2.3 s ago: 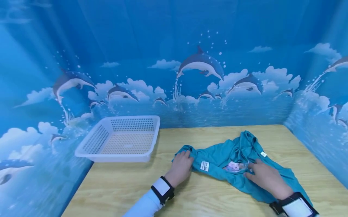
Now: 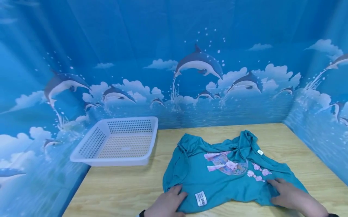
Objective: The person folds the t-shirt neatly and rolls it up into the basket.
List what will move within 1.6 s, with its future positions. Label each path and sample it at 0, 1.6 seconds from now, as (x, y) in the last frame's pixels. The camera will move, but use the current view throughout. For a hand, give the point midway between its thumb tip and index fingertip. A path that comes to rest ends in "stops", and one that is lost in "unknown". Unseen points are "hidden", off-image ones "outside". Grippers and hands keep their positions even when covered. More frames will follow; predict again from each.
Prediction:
teal t-shirt: (229, 175) (217, 170)
left hand: (186, 206) (170, 183)
right hand: (267, 193) (260, 184)

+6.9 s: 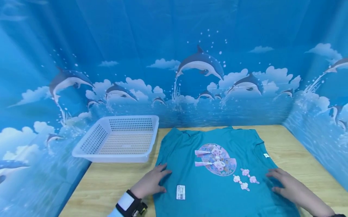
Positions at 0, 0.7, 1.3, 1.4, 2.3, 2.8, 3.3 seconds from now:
left hand: (169, 183) (169, 173) (170, 160) (170, 160) (174, 158) (175, 142) (172, 139)
right hand: (268, 187) (261, 171) (255, 163) (256, 163) (247, 159) (230, 138) (233, 139)

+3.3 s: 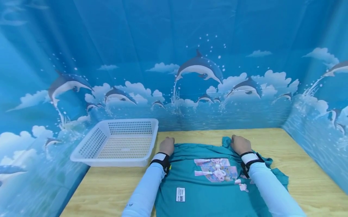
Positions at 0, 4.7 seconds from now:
left hand: (172, 142) (154, 205)
right hand: (233, 142) (300, 197)

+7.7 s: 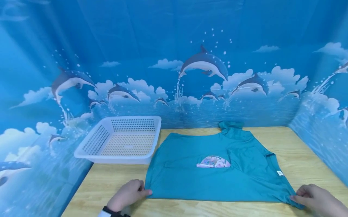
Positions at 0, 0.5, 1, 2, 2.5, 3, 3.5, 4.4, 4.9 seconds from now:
teal t-shirt: (217, 168) (218, 168) (218, 172) (219, 176) (217, 182) (219, 183) (218, 183) (215, 185) (215, 184)
left hand: (146, 193) (148, 196) (152, 186) (166, 191) (163, 201) (163, 185) (186, 152) (176, 152) (177, 147)

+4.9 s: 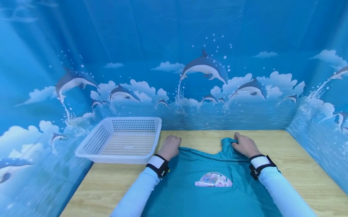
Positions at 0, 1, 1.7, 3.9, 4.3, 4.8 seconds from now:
teal t-shirt: (214, 185) (217, 181) (217, 191) (217, 194) stops
left hand: (177, 148) (173, 146) (173, 166) (172, 171) (215, 178) (194, 180)
right hand: (234, 142) (245, 133) (264, 161) unknown

